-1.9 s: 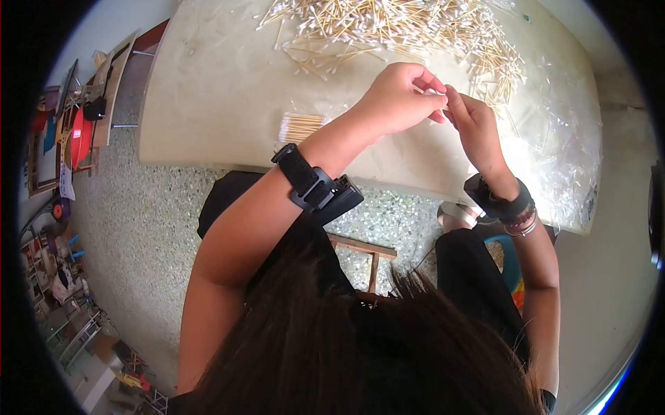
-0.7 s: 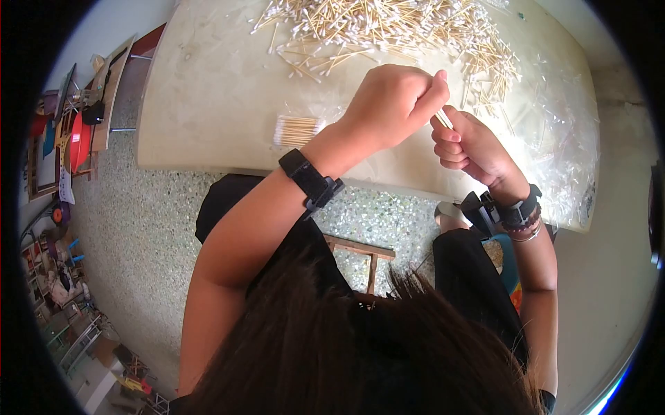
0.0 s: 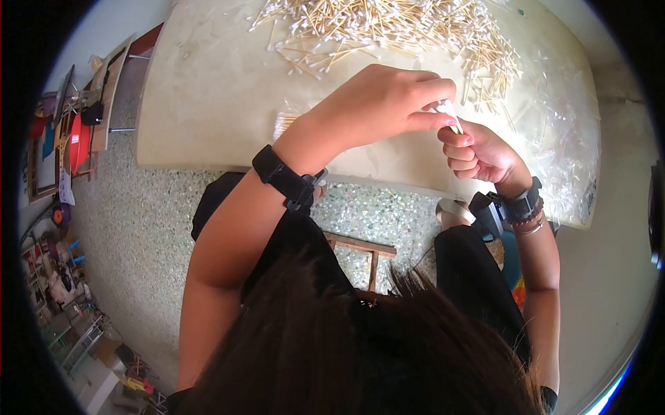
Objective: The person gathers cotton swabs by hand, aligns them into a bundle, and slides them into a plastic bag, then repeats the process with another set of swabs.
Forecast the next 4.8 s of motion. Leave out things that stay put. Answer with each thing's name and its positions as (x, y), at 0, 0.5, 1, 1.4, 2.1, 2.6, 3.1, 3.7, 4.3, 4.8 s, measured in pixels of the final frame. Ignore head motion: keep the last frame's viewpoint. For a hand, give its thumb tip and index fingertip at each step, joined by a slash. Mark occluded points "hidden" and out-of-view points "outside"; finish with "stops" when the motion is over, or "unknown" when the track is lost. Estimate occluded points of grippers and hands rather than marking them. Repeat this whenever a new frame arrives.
small bundle of cotton swabs: (453, 119) (450, 117) (451, 116) (451, 114) (456, 110) (452, 112) (457, 111) (454, 121) (440, 119) (430, 145)
left hand: (449, 124)/(437, 106) (444, 108)/(436, 99) (435, 109)/(443, 103) (439, 105)/(445, 98) (444, 96)/(417, 101) (447, 103)/(429, 92) (445, 104)/(453, 90) (455, 99)/(430, 106) (434, 88)/(418, 129) (439, 64)/(454, 107)
right hand: (443, 119)/(468, 142) (446, 110)/(466, 137) (447, 109)/(463, 137) (453, 97)/(464, 135) (458, 90)/(463, 130) (452, 98)/(468, 134) (458, 96)/(473, 132) (449, 101)/(460, 144) (444, 104)/(448, 123) (417, 122)/(439, 161)

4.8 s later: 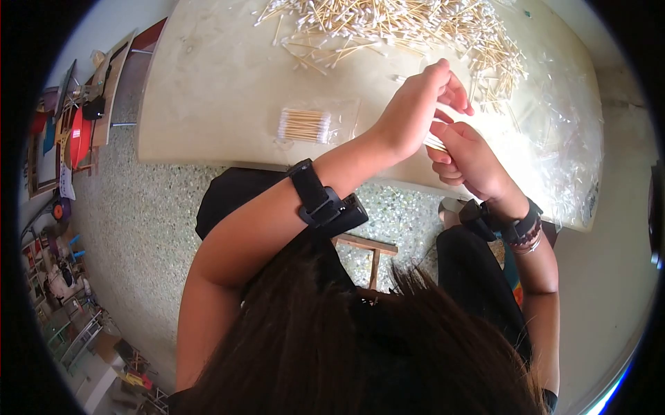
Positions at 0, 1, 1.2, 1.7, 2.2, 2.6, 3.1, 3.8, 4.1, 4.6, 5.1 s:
small bundle of cotton swabs: (437, 144) (415, 162) (417, 155) (412, 142) (408, 139) (402, 134) (394, 129) (409, 132) (405, 130) hidden hidden
clear plastic bag of cotton swabs: (306, 124) (301, 125) (303, 123) (345, 138) (355, 141) (363, 143) (363, 141) (372, 137) (372, 135) (357, 139) (354, 135)
left hand: (449, 63)/(463, 106) (361, 124)/(344, 105) (349, 125)/(338, 89) (392, 152)/(392, 92) (382, 128)/(391, 97) (367, 130)/(369, 125) (381, 138)/(377, 124) (385, 137)/(383, 129) (387, 140)/(390, 113) (398, 151)/(395, 107) (397, 146)/(393, 101)
right hand: (425, 120)/(446, 160) (406, 140)/(422, 177) (408, 136)/(422, 169) (409, 122)/(422, 149) (412, 123)/(420, 127) (408, 114)/(415, 115) (404, 105)/(405, 101) (425, 139)/(424, 126) (415, 135)/(414, 126) (404, 128)/(408, 117) (406, 125)/(400, 98)

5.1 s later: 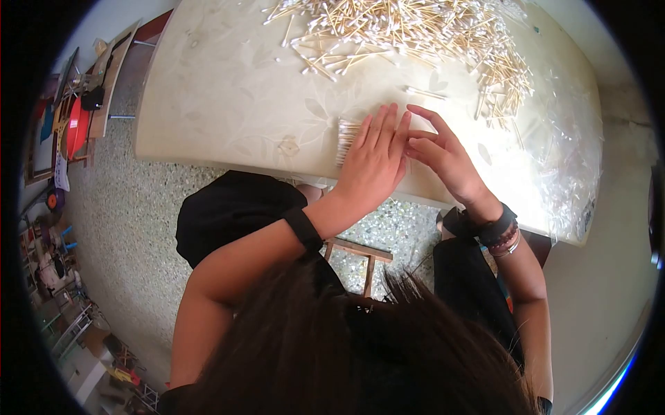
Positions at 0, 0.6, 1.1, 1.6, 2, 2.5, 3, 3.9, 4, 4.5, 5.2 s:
clear plastic bag of cotton swabs: (362, 144) (365, 142) (360, 143) (330, 131) stops
row of gathered cotton swabs: hidden hidden hidden hidden (478, 111) (469, 110) (462, 110) (459, 128) (454, 129) (451, 127) (453, 123)
left hand: (403, 158)/(404, 113) (406, 154)/(413, 110) (400, 138)/(444, 111) (388, 116)/(432, 77) (424, 137)/(467, 96) (439, 145)/(465, 106) (436, 122)/(440, 83) (434, 105)/(443, 102) (434, 104)/(442, 101) (433, 100)/(442, 95) (436, 131)/(446, 89)
right hand: (415, 138)/(410, 110) (421, 143)/(418, 111) (489, 105)/(526, 81) (489, 111)/(489, 93) (498, 112)/(485, 83) (506, 90)/(502, 77) (494, 90)/(490, 82) (483, 144)/(480, 131) (474, 142)/(469, 129) (458, 132)/(451, 118) (474, 104)/(465, 89)

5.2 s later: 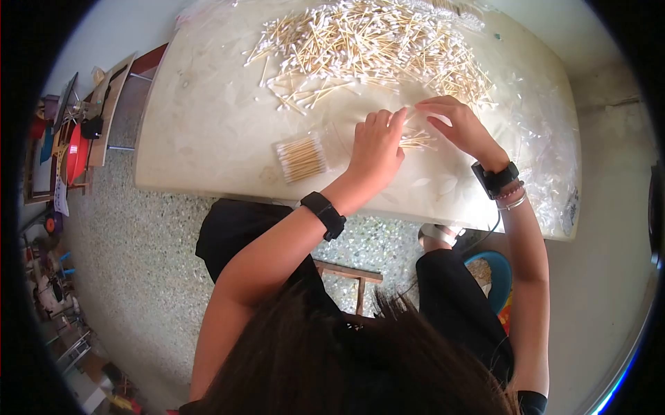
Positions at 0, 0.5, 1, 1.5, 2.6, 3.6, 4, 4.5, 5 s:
row of gathered cotton swabs: (412, 140) (411, 138) (412, 141) (412, 144) (408, 134) (405, 127) (405, 121) (406, 129) (405, 129)
left hand: (398, 149)/(402, 110) (385, 144)/(398, 133) (395, 152)/(411, 143) (411, 184)/(408, 137) (413, 177)/(401, 127) (411, 150)/(399, 105) (410, 142)/(397, 96) (405, 153)/(396, 106) (406, 158)/(395, 113)
right hand: (432, 120)/(421, 106) (436, 132)/(431, 126) (418, 133)/(412, 125) (426, 161)/(424, 144) (425, 124)/(420, 118) (408, 141)/(412, 103) unknown

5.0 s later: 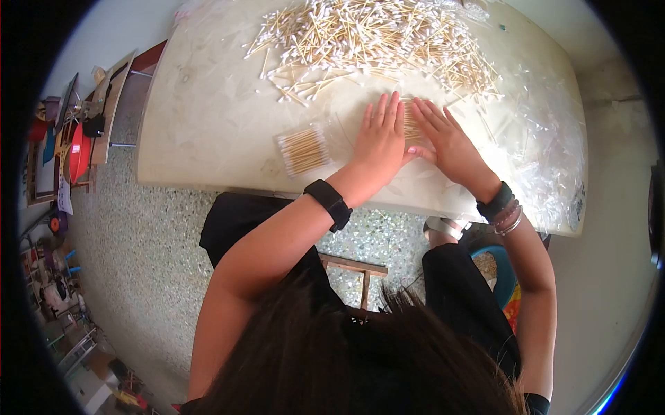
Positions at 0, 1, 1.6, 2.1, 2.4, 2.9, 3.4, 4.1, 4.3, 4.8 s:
left hand: (411, 149)/(399, 103) (390, 145)/(360, 100) (408, 162)/(389, 111) unknown
right hand: (409, 151)/(416, 103) (426, 156)/(442, 110) (428, 159)/(437, 120) (448, 164)/(447, 160) (459, 176)/(459, 172) (417, 156)/(416, 145) unknown

